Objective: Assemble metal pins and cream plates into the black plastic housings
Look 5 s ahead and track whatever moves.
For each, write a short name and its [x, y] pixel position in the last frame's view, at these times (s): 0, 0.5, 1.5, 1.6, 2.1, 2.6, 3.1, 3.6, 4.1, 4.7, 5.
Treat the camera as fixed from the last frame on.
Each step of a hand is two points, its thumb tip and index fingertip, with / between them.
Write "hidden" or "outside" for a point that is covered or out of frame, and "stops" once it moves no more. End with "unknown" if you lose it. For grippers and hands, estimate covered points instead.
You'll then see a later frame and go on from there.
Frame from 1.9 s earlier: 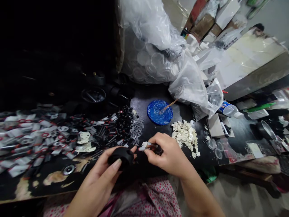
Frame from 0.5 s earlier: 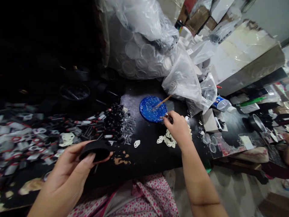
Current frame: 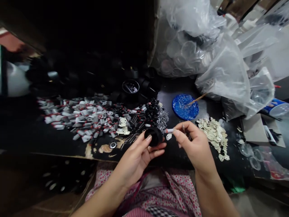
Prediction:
black round plastic housing: [154, 136] [150, 140] [134, 148] [133, 146] [134, 142] [137, 149] [137, 153] [136, 151] [128, 148] [132, 147] [134, 146]
small metal-tipped hand tool: [187, 134] [177, 140] [163, 138] [159, 135] [156, 144] [155, 146] [159, 150] [153, 155] [149, 154] [162, 143] [157, 142]
grey knob with red band: [169, 131] [160, 137] hidden hidden hidden hidden hidden hidden hidden hidden hidden
left hand: [155, 135]/[155, 132] [148, 142]/[149, 134] [135, 147]/[139, 142] [133, 143]/[137, 139] [134, 140]/[136, 134] [133, 143]/[138, 137] [135, 146]/[140, 141] [136, 144]/[141, 139] [129, 143]/[132, 139] unknown
right hand: [173, 129]/[174, 133] [164, 138]/[164, 138] [154, 139]/[152, 140] [156, 133]/[155, 134] [147, 141]/[148, 140] [145, 145]/[144, 144] [142, 153]/[146, 155] [145, 152]/[142, 153] [147, 159]/[137, 157] [159, 147]/[154, 145] [158, 140]/[158, 142]

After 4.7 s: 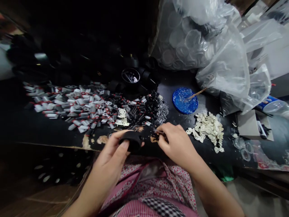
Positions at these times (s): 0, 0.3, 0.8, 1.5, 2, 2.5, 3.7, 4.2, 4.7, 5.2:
black round plastic housing: [133, 138] [135, 137] [133, 135] [133, 136] [135, 139] [133, 137] [143, 132] [145, 134] [138, 130] [143, 134]
small metal-tipped hand tool: [163, 135] [157, 134] [158, 139] [161, 138] [160, 136] [160, 135] [178, 132] [164, 137] [157, 146] [158, 145]
cream plate with holes: [167, 128] [167, 128] [167, 128] [167, 128] [167, 128] [167, 128] [167, 128] [157, 134] [142, 139] [142, 138]
thin metal pin: hidden hidden [146, 134] [148, 135] [146, 134] [145, 133] [143, 131] [144, 133] [137, 129] hidden
right hand: [159, 138]/[154, 137] [158, 132]/[158, 134] [151, 137]/[148, 137] [151, 135]/[150, 136] [149, 134]/[150, 136] [150, 134]/[152, 135] [175, 129]/[170, 125] [159, 136]/[159, 138] [149, 141]/[146, 141] [149, 140]/[145, 142]

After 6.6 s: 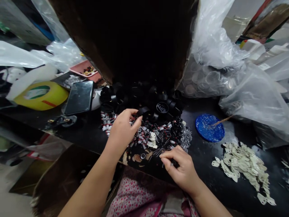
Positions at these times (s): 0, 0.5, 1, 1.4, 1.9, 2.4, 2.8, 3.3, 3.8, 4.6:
black round plastic housing: [144, 113] [158, 163] [148, 153] [152, 153] [148, 147] [153, 150] [159, 158] [169, 152] [169, 153] [171, 157]
small metal-tipped hand tool: [171, 163] [170, 165] [176, 144] [174, 155] [168, 146] [179, 154] [185, 162] [231, 142] [224, 138] [199, 158]
grey knob with red band: hidden hidden hidden [163, 151] [159, 148] [164, 151] [171, 156] [222, 139] [217, 137] [182, 153]
left hand: [142, 118]/[139, 114] [158, 162]/[159, 149] [150, 150]/[150, 147] [153, 151]/[154, 148] [149, 146]/[150, 144] [153, 149]/[156, 148] [160, 155]/[160, 149] [171, 150]/[167, 145] [171, 152]/[167, 147] [173, 157]/[175, 153]
right hand: [164, 158]/[161, 161] [161, 163]/[157, 157] [173, 144]/[172, 143] [165, 154]/[162, 153] [167, 142]/[166, 142] [169, 151]/[165, 148] [173, 160]/[174, 158] [226, 139]/[226, 141] [222, 136]/[221, 137] [186, 153]/[187, 155]

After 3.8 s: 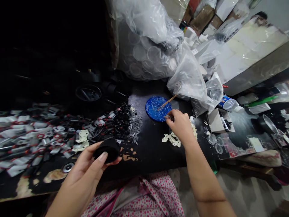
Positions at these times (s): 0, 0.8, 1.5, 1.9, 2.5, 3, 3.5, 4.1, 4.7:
black round plastic housing: [107, 151] [107, 155] [103, 171] [96, 187] [75, 160] [79, 167] [81, 165] [92, 174] [91, 177]
small metal-tipped hand tool: [170, 117] [139, 144] [132, 164] [126, 167] [111, 153] [115, 161] [117, 162] [117, 167] [114, 175]
grey knob with red band: [165, 118] [119, 146] [114, 164] hidden hidden hidden hidden hidden hidden
left hand: [109, 148]/[106, 143] [108, 155]/[114, 148] [101, 169]/[105, 160] [93, 184]/[102, 173] [75, 158]/[81, 150] [79, 165]/[86, 157] [81, 164]/[86, 156] [87, 169]/[95, 159] [90, 170]/[98, 161]
right hand: [168, 116]/[168, 117] [124, 145]/[127, 145] [112, 173]/[111, 165] [103, 182]/[107, 181] [105, 153]/[111, 151] [105, 162]/[107, 161] [108, 159]/[105, 159] [97, 169]/[96, 170] [98, 175]/[97, 178]

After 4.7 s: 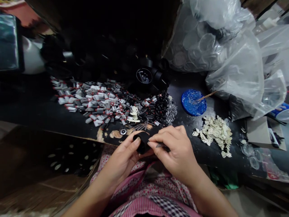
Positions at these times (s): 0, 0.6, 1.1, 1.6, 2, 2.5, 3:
black round plastic housing: [142, 142] [134, 138] [137, 136] [146, 132] [146, 133] [154, 133] [154, 132]
small metal-tipped hand tool: [162, 146] [154, 141] [177, 132] [171, 134] [167, 136] [162, 142] [198, 137]
thin metal pin: hidden hidden hidden [161, 134] [157, 132] [155, 134] [153, 132]
left hand: [142, 137]/[146, 133] [134, 134]/[136, 130] [135, 139]/[137, 130] [146, 131]/[149, 127] [146, 132]/[146, 125] [155, 140]/[154, 131] [151, 136]/[152, 129]
right hand: [151, 142]/[150, 144] [150, 147]/[144, 140] [169, 133]/[167, 133] [165, 133]/[165, 135] [160, 135]/[159, 136] [160, 136]/[159, 141] [188, 133]/[183, 130]

